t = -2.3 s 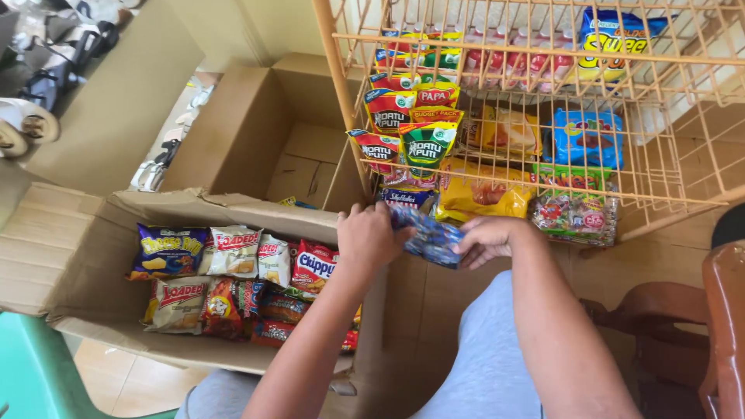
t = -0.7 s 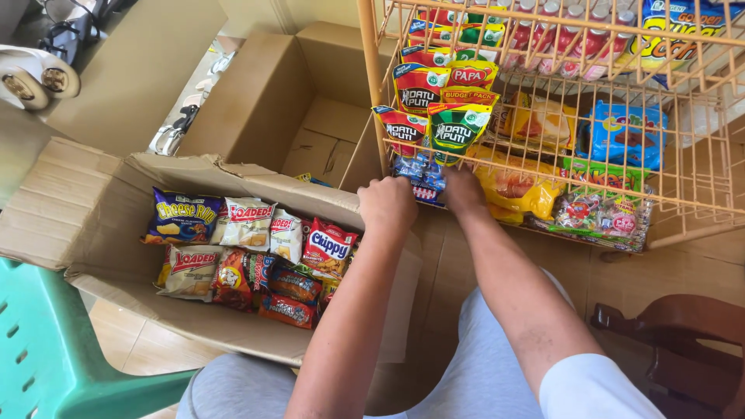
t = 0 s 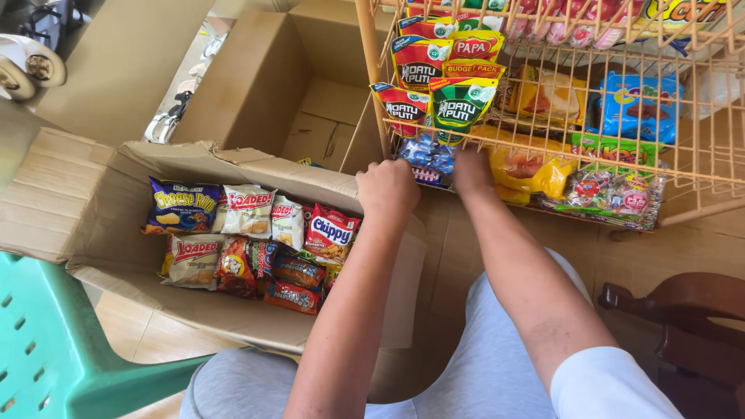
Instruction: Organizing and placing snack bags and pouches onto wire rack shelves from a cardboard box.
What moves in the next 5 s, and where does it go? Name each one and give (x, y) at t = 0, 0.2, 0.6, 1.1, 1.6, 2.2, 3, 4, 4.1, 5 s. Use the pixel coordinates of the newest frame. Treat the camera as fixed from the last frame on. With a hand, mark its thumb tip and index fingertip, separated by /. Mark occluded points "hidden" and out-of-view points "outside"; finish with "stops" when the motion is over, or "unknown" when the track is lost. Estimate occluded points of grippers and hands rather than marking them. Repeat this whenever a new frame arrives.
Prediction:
blue candy pack: (426, 155) (424, 152) (419, 157) (420, 151) (417, 151) (377, 164) stops
white Loaded bag: (287, 221) (287, 221) (287, 221) (287, 221) (287, 221) (287, 221) (287, 221) (267, 217) (265, 220) (260, 250)
left hand: (402, 178)/(401, 177) (401, 176)/(399, 175) (403, 174)/(401, 173) (404, 174)/(402, 172) (404, 171)/(399, 171) (293, 239)/(289, 233) (251, 244)/(265, 235) (253, 241)/(248, 232) (258, 241)/(255, 231) (246, 223)/(238, 206)
right hand: (458, 160)/(456, 150) (458, 156)/(448, 147) (448, 169)/(444, 154) (434, 174)/(442, 152) (428, 174)/(440, 147) (362, 182)/(375, 180) (322, 225)/(314, 220) (306, 232)/(287, 211) (306, 228)/(289, 209) (311, 227)/(297, 223)

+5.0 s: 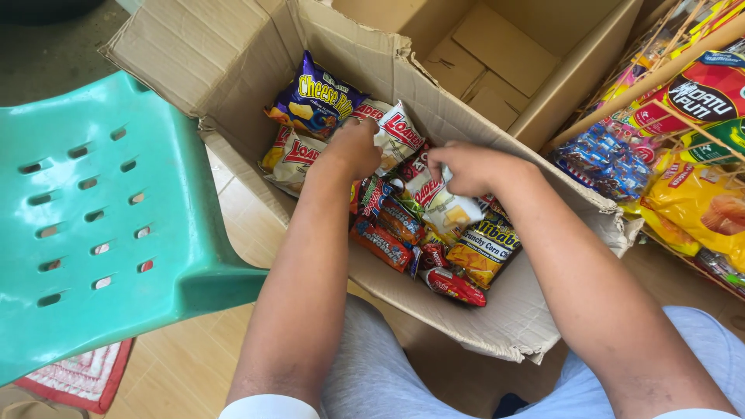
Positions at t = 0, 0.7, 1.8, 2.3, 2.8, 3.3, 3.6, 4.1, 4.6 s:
purple Cheese Ring bag: (315, 100) (315, 100) (315, 100) (315, 100) (315, 100) (317, 80) (333, 78) (386, 31) (639, 78)
white Loaded bag: (396, 134) (399, 130) (413, 172) (394, 201) (389, 211) (394, 179) stops
white Loaded bag: (447, 207) (415, 233) stops
left hand: (379, 152)/(375, 127) (393, 164)/(389, 147) (406, 190)/(415, 171) (414, 193)/(403, 136) (400, 190)/(385, 183) (318, 88)/(283, 57) (331, 88)/(301, 63) (361, 9)/(346, 1) (621, 79)/(578, 22)
right hand: (451, 186)/(435, 174) (441, 199)/(440, 172) (433, 205)/(442, 187) (429, 201)/(420, 182) (444, 178)/(433, 165) (424, 175)/(416, 147) (411, 160)/(412, 131) (404, 108)/(391, 63) (638, 157)/(682, 44)

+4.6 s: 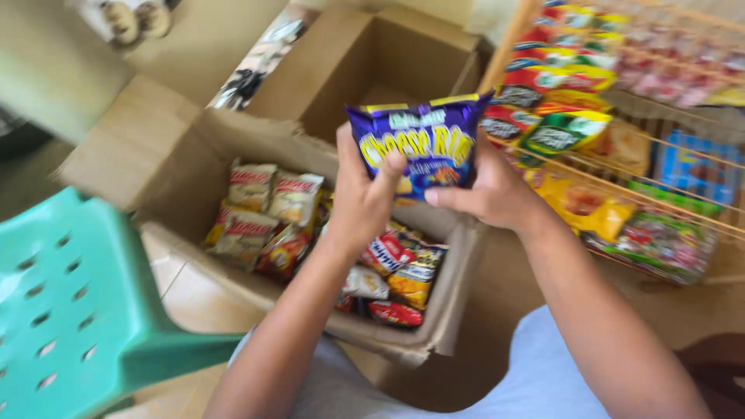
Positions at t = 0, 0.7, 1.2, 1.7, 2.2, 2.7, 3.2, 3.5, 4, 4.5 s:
purple Cheese Ring bag: (417, 147) outside outside outside outside outside outside outside hidden hidden
left hand: (399, 151)/(376, 122) (710, 191)/(693, 150) outside outside outside outside (733, 213)/outside (524, 174)/(533, 154) (373, 188)/(371, 165) (258, 199)/(258, 188)
right hand: (433, 191)/(438, 125) (737, 201)/outside outside outside outside outside outside outside (482, 191)/(482, 181) (297, 182)/(298, 175)

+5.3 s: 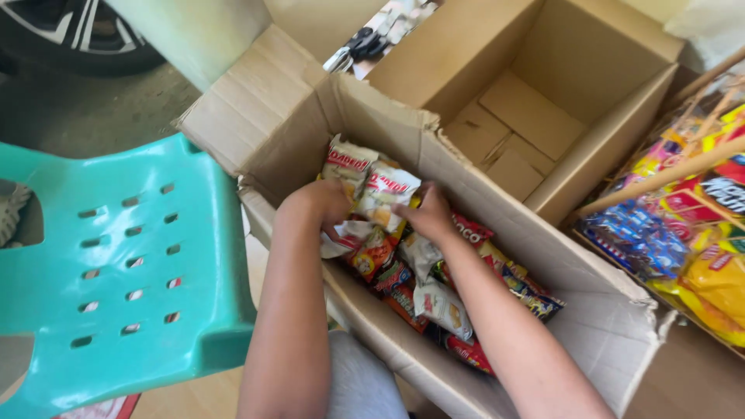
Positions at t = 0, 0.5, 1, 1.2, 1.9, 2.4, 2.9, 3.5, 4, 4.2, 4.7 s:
yellow Cheez-It bag: (407, 214) (406, 222) (372, 198) (385, 197) (565, 256) (587, 243) (602, 252) outside outside outside outside
left hand: (347, 206)/(344, 205) (337, 209)/(328, 194) (323, 213)/(312, 196) (325, 179)/(327, 172) (527, 216)/(517, 219) (546, 204)/(555, 204) (555, 207)/(557, 209) (719, 333)/(699, 279) outside outside outside
right hand: (395, 209)/(418, 190) (402, 212)/(405, 196) (380, 158)/(373, 160) (393, 155)/(384, 156) (550, 280)/(559, 223) (571, 271)/(577, 211) (577, 275)/(581, 214) (724, 334)/(734, 252) outside outside outside

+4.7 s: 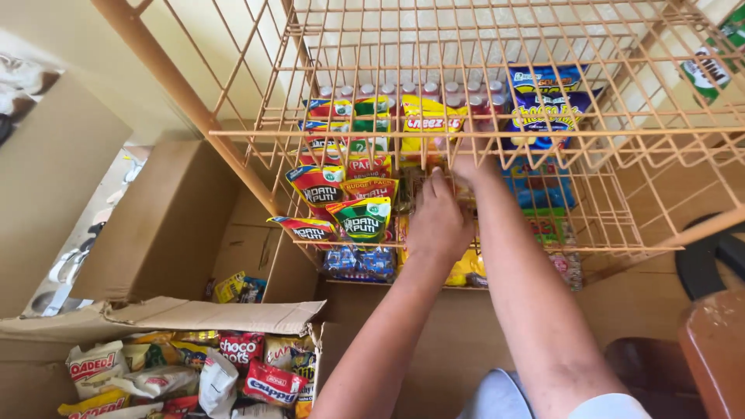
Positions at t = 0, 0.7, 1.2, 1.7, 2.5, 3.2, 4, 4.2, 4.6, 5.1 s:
yellow Cheez-It bag: (432, 128) (423, 113) (421, 125) stops
yellow Loaded bag: (95, 405) (95, 405) (95, 405) (95, 405) (95, 405) (115, 401) (90, 384) (97, 384) (57, 394) (87, 367)
left hand: (464, 204)/(436, 165) (462, 196)/(444, 157) (454, 261)/(459, 211) (176, 330)/(165, 309) outside/(73, 405) outside/(83, 410) (15, 399)/(36, 391) (32, 401)/(51, 395) outside/(7, 416) (4, 397)/(52, 392)
right hand: (443, 140)/(467, 109) (431, 128)/(455, 102) (430, 171)/(451, 153) (271, 381)/(282, 331) (130, 413)/(131, 403) (153, 385)/(155, 374) (90, 374)/(119, 363) (71, 378)/(88, 378) (29, 406)/(57, 385) (52, 366)/(76, 346)

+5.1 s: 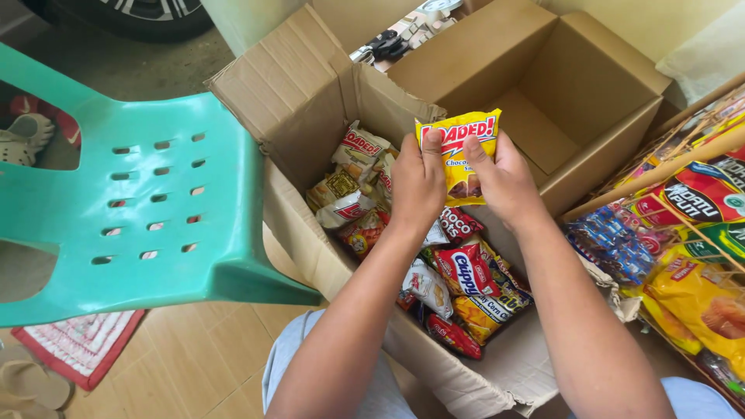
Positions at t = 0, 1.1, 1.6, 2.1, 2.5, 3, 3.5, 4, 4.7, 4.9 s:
yellow Loaded bag: (460, 155) outside outside outside outside outside outside outside hidden hidden
white Loaded bag: (434, 234) (434, 234) (434, 234) (434, 234) (434, 234) (434, 234) (434, 234) (434, 234) (428, 198) (419, 199)
left hand: (432, 132)/(430, 151) outside outside outside outside outside outside outside (445, 230)/(443, 216) (446, 238)/(443, 227)
right hand: (472, 137)/(465, 133) outside outside outside outside outside outside outside (463, 225)/(468, 216) (483, 256)/(486, 246)

